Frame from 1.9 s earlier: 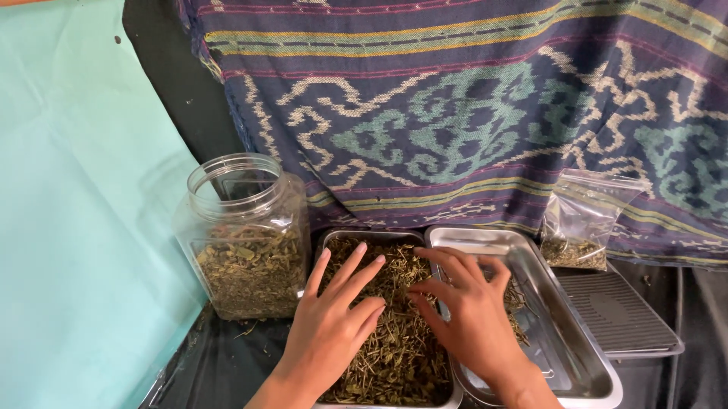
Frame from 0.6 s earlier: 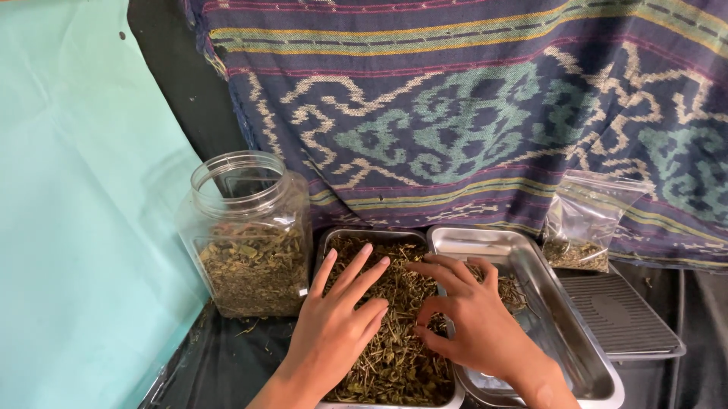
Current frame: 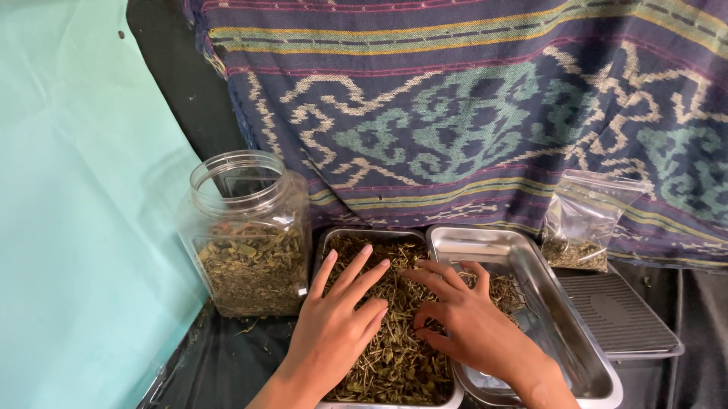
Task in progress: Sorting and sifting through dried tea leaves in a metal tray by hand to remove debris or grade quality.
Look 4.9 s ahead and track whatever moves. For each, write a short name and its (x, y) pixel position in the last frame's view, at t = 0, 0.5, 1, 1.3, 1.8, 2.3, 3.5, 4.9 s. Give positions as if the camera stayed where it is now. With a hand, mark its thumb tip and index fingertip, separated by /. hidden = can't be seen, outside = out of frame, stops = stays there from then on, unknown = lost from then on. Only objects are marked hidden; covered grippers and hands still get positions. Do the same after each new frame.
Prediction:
thin dried tea stem: hidden (407, 320) (401, 300) (455, 262) hidden hidden hidden hidden
left hand: (385, 311)/(379, 315) (404, 321)/(400, 317) (392, 311)/(388, 304) (378, 300)/(381, 286) (380, 301)/(383, 287) (395, 316)/(393, 299) (377, 301)/(370, 308) (378, 304)/(372, 307)
right hand: (420, 333)/(426, 330) (405, 323)/(408, 321) (411, 310)/(413, 307) (461, 273)/(466, 274) (406, 325)/(407, 311) (408, 309)/(406, 307) (462, 273)/(473, 275) (393, 359)/(401, 347)

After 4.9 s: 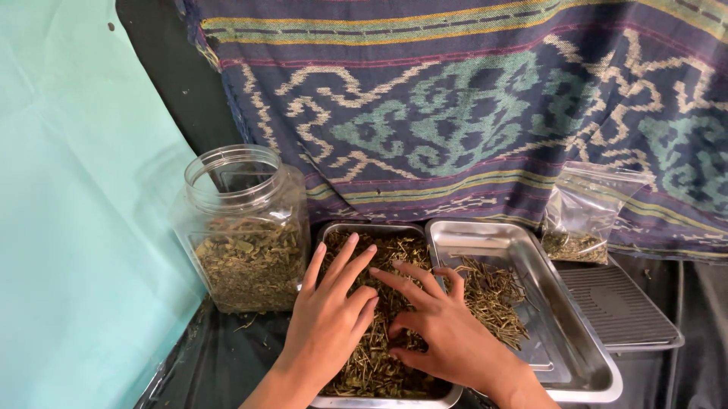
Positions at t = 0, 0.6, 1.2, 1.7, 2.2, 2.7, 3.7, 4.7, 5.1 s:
dried tea leaf piece: hidden hidden (391, 358) (410, 321) (396, 303) (228, 185) hidden hidden hidden
thin dried tea stem: hidden hidden hidden hidden hidden hidden hidden (387, 307) (457, 268)
left hand: (376, 299)/(370, 302) (376, 300)/(371, 303) (376, 300)/(371, 304) (408, 331)/(409, 307) (392, 305)/(388, 293) (214, 176)/(217, 185) (365, 321)/(347, 324) (385, 311)/(376, 314) (375, 305)/(371, 309)
right hand: (392, 353)/(399, 342) (399, 346)/(403, 337) (400, 366)/(404, 363) (409, 327)/(408, 324) (407, 317)/(397, 308) (409, 304)/(405, 293) (400, 313)/(396, 304) (391, 310)/(396, 303) (461, 269)/(470, 276)

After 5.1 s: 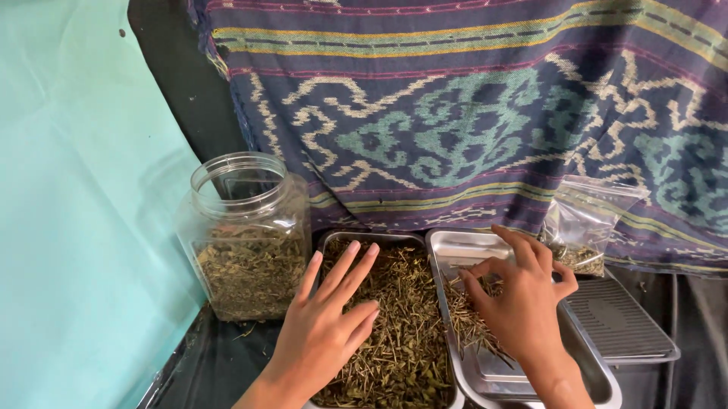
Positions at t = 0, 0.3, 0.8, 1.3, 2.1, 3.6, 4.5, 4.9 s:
left hand: (377, 313)/(373, 316) (376, 312)/(374, 313) (377, 312)/(375, 311) (386, 325)/(379, 327) (385, 322)/(382, 318) (380, 321)/(369, 325) (395, 366)/(373, 355) (392, 334)/(391, 334)
right hand: (462, 278)/(471, 284) (439, 288)/(447, 288) (401, 324)/(407, 316) (391, 335)/(396, 331) (401, 318)/(399, 313) (392, 329)/(389, 307) (476, 264)/(479, 265) (425, 298)/(425, 283)

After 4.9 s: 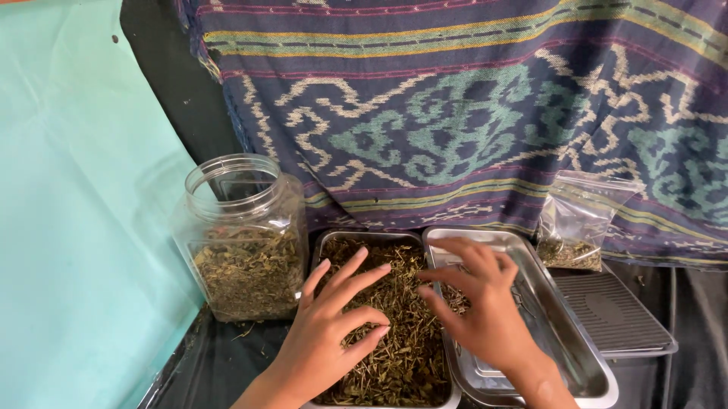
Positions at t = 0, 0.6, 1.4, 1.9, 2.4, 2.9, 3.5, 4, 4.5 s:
left hand: (387, 330)/(386, 330) (370, 311)/(365, 315) (370, 315)/(368, 314) (370, 316)/(368, 313) (370, 316)/(366, 316) (369, 316)/(367, 315) (368, 314)/(366, 312) (370, 315)/(364, 317) (388, 332)/(386, 314)
right hand: (420, 294)/(419, 279) (430, 283)/(430, 280) (391, 343)/(392, 337) (391, 353)/(405, 339) (405, 356)/(409, 344) (423, 305)/(428, 303) (395, 352)/(395, 332) (390, 359)/(393, 346) (397, 331)/(400, 326)

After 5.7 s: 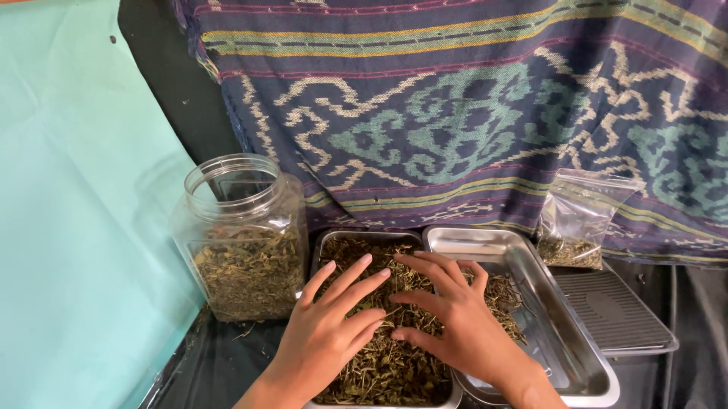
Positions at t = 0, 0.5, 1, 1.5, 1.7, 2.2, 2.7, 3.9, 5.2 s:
thin dried tea stem: hidden (401, 299) (455, 265) hidden hidden hidden hidden hidden hidden
left hand: (380, 323)/(378, 324) (376, 317)/(373, 315) (379, 328)/(368, 329) (374, 326)/(365, 333) (373, 316)/(366, 324) (378, 321)/(374, 322) (378, 320)/(382, 310) (377, 323)/(381, 314) (382, 324)/(375, 322)
right hand: (390, 337)/(390, 304) (407, 305)/(410, 303) (455, 273)/(468, 282) (471, 275)/(472, 270) (469, 274)/(471, 271) (394, 321)/(397, 320) (394, 342)/(396, 331) (409, 314)/(393, 280) (403, 314)/(406, 309)

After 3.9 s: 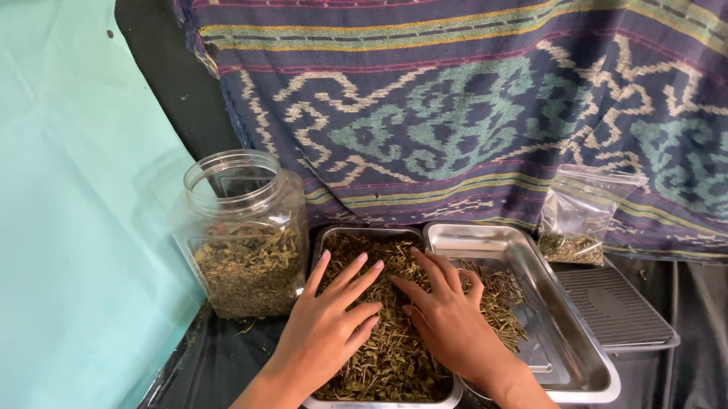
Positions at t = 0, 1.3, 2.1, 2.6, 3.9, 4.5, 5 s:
left hand: (377, 320)/(381, 310) (383, 321)/(376, 319) (375, 319)/(373, 323) (376, 319)/(370, 326) (375, 318)/(366, 324) (375, 320)/(369, 320) (377, 323)/(371, 308)
right hand: (410, 311)/(393, 276) (403, 311)/(407, 305) (443, 278)/(457, 278) (397, 327)/(402, 321) (384, 335)/(387, 327) (429, 283)/(431, 282) (460, 266)/(459, 265)

